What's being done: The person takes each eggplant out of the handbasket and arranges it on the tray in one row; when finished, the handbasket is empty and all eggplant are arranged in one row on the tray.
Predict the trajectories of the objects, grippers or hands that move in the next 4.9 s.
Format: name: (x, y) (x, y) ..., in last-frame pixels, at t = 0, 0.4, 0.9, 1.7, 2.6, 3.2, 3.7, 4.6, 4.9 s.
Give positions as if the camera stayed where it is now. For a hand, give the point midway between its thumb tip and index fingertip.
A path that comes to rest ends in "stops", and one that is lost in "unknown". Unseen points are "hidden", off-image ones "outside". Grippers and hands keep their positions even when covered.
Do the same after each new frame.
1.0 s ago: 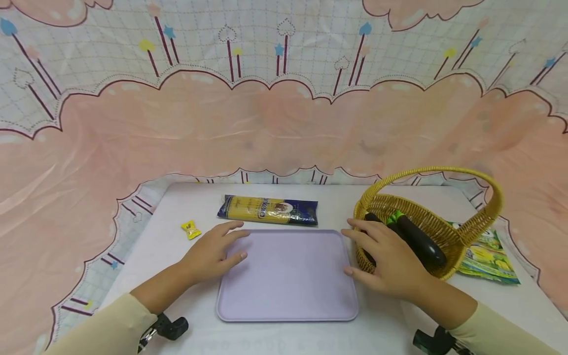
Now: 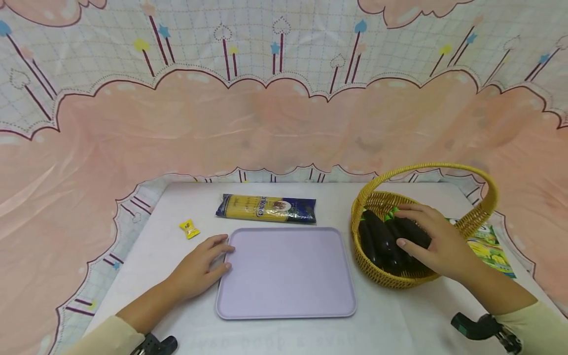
dark purple eggplant: (412, 233) (412, 233) (415, 237) (416, 236) (418, 240) (429, 256) (400, 273) (332, 263) (314, 257)
right hand: (389, 229) (398, 224) (402, 223) (400, 229) (403, 232) (418, 244) (394, 265) (320, 257) (302, 250)

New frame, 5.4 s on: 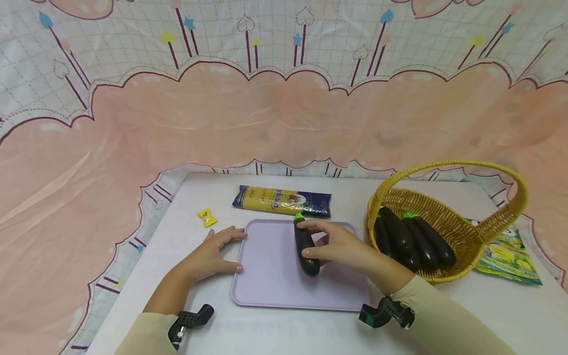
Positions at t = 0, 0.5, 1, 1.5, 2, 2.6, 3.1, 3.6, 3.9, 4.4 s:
dark purple eggplant: (306, 247) (277, 249) (259, 255) (253, 256) stops
right hand: (293, 239) (263, 243) (246, 248) (239, 246) (245, 243) (263, 245) (295, 248) (350, 240) (375, 234) (397, 215)

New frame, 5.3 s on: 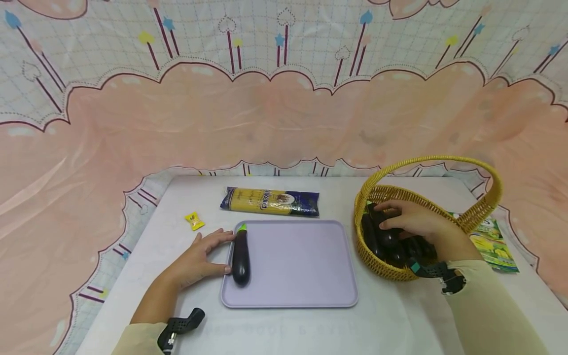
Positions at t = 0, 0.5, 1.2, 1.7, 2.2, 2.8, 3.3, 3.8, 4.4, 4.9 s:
dark purple eggplant: (384, 227) (388, 225) (394, 233) (379, 257) (332, 253) (291, 252) (276, 253) (264, 253) (259, 254) (258, 256)
right hand: (370, 217) (375, 216) (387, 223) (374, 252) (327, 247) (282, 247) (265, 247) (253, 248) (250, 245) (265, 243)

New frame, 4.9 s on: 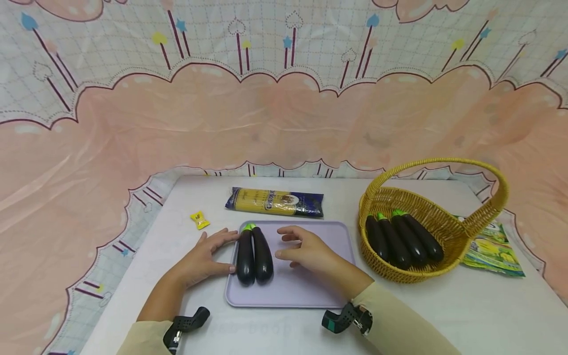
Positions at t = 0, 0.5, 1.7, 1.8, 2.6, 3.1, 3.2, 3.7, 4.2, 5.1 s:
dark purple eggplant: (424, 239) (424, 239) (424, 239) (424, 239) (424, 239) (424, 239) (424, 239) (424, 239) (434, 233) (434, 228)
right hand: (270, 242) (291, 249) (365, 235) (372, 232) (401, 216) (407, 214) (408, 215) (405, 219) (406, 225) (407, 221)

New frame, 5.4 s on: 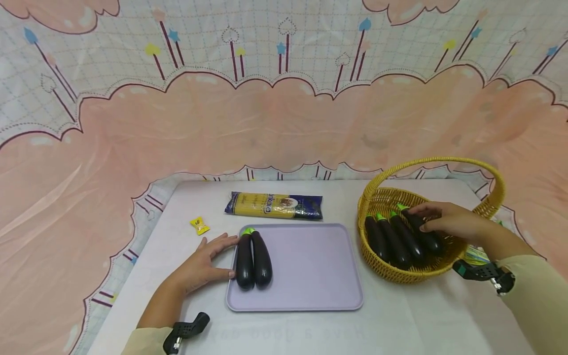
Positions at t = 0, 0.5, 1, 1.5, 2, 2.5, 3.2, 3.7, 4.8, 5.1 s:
dark purple eggplant: (424, 232) (426, 232) (418, 249) (389, 270) (350, 262) (311, 259) (284, 259) (280, 256) stops
right hand: (407, 219) (410, 220) (401, 233) (373, 254) (337, 248) (297, 248) (269, 247) (265, 243) (291, 236) (309, 241)

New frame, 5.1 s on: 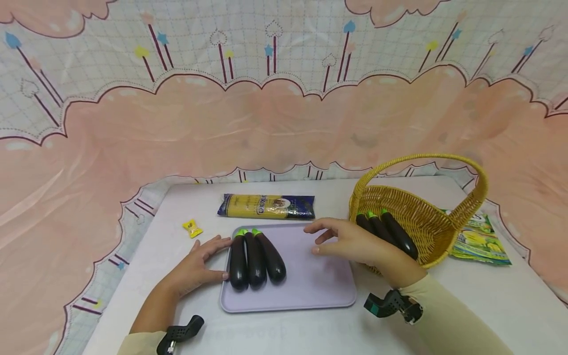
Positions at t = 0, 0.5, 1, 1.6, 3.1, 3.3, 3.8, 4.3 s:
dark purple eggplant: (399, 235) (399, 235) (399, 235) (399, 235) (399, 235) (383, 233) stops
right hand: (301, 240) (337, 235) (369, 225) (380, 218) (387, 222) stops

